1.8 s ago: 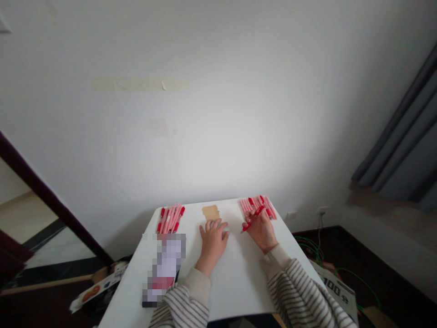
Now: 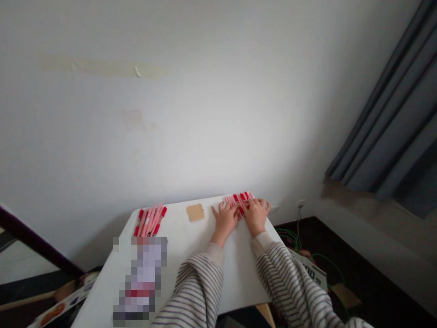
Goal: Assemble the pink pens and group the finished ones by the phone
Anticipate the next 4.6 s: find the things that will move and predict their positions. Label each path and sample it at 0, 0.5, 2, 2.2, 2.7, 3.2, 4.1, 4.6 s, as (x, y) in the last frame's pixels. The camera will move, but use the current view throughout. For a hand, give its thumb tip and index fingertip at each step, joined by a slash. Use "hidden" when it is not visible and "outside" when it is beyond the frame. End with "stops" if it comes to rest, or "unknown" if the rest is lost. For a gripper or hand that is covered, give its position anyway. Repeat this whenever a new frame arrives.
red pen with clear barrel: hidden hidden (157, 221) (159, 221) (172, 221) (180, 214) (212, 221) (214, 220)
left hand: (238, 212)/(240, 205) (237, 211)/(239, 205) (176, 227)/(172, 223) (175, 226)/(171, 223) (172, 227)/(173, 222) (177, 224)/(180, 216) (204, 224)/(206, 219) (203, 224)/(204, 222)
right hand: (244, 203)/(245, 204) (244, 203)/(245, 204) (204, 219)/(201, 216) (206, 218)/(203, 216) (210, 218)/(206, 217) (214, 216)/(209, 215) (221, 218)/(218, 216) (226, 217)/(224, 215)

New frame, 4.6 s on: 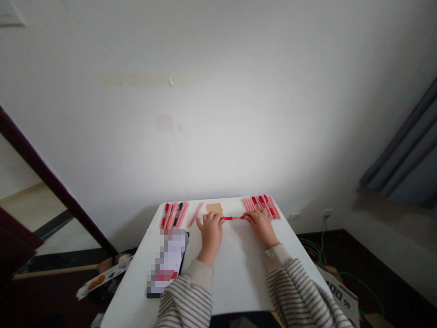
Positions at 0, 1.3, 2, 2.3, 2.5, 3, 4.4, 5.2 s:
left hand: (223, 220)/(223, 218) (222, 218)/(223, 220) (221, 217)/(223, 221) (224, 220)/(223, 216) (222, 219)/(223, 219) (219, 217)/(220, 218) (207, 223)/(213, 223) (212, 220)/(213, 216)

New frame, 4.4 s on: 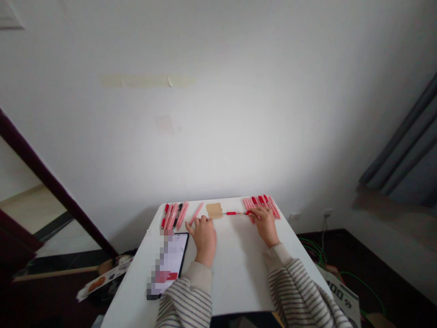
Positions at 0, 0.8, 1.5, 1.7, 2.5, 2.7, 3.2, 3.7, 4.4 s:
left hand: (207, 224)/(213, 223) (212, 220)/(213, 216) (219, 220)/(220, 217) (217, 220)/(217, 219) (212, 222)/(214, 221) (212, 223)/(215, 222) (222, 222)/(222, 217) (223, 221)/(223, 217) (214, 220)/(216, 218)

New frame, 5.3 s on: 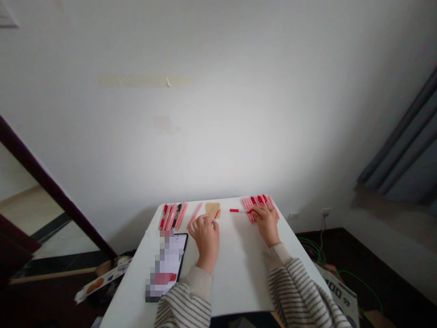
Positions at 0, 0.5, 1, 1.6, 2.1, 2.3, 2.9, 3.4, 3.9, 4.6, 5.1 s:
red pen with clear barrel: (242, 211) (241, 212) (240, 212) (236, 218) (239, 214) (239, 214) (239, 214) (236, 219) stops
red pen grip sleeve: (234, 210) (234, 211) (233, 211) (227, 220) (218, 218) (217, 221) (218, 222) hidden hidden hidden hidden
left hand: (211, 222)/(211, 220) (211, 229)/(209, 226) (215, 226)/(213, 221) (223, 223)/(223, 220) (215, 222)/(215, 220) (217, 223)/(216, 223) (218, 225)/(215, 222) (225, 225)/(225, 221) (223, 223)/(225, 223) (220, 223)/(224, 226) (225, 222)/(225, 220)
right hand: (254, 209)/(251, 210) (253, 210)/(250, 211) (252, 210)/(250, 211) (246, 213)/(244, 215) (251, 211)/(248, 211) (250, 211)/(248, 212) (249, 212)/(248, 211) (245, 215)/(243, 215) stops

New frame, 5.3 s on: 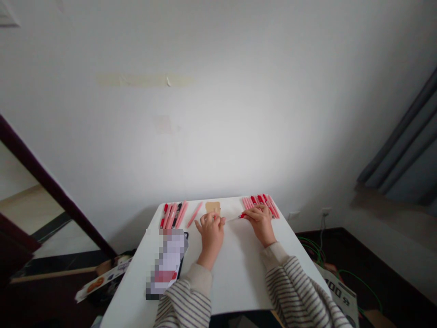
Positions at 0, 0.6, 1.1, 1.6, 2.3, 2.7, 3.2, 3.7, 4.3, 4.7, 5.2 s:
red pen with clear barrel: (235, 218) (235, 218) (235, 218) (235, 217) (241, 211) (241, 211) (241, 211) (240, 217) (242, 218) (242, 218) (244, 215)
left hand: (223, 220)/(223, 220) (227, 223)/(224, 217) (226, 223)/(224, 219) (220, 219)/(220, 220) (225, 219)/(222, 216) (225, 220)/(221, 215) (225, 220)/(221, 215) (232, 221)/(233, 217) (233, 224)/(234, 221) (233, 224)/(234, 221) (230, 222)/(230, 220)

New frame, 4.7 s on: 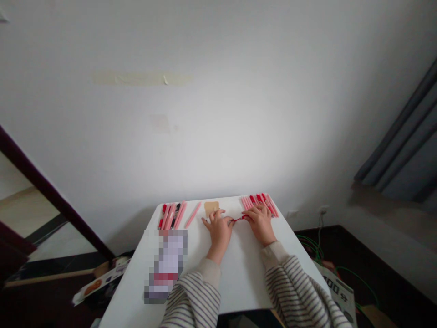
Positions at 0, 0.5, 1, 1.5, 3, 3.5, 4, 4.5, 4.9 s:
left hand: (232, 223)/(233, 221) (229, 221)/(230, 220) (229, 222)/(228, 223) (230, 222)/(229, 221) (234, 222)/(233, 221) (232, 222)/(232, 222) (222, 226)/(218, 218) (221, 233)/(212, 218) (221, 233)/(211, 218)
right hand: (244, 215)/(242, 214) (249, 212)/(247, 212) (250, 212)/(248, 211) (249, 212)/(248, 211) (251, 212)/(249, 211) (251, 213)/(247, 212) (244, 220)/(240, 222) (242, 218)/(239, 213) (240, 218)/(236, 216)

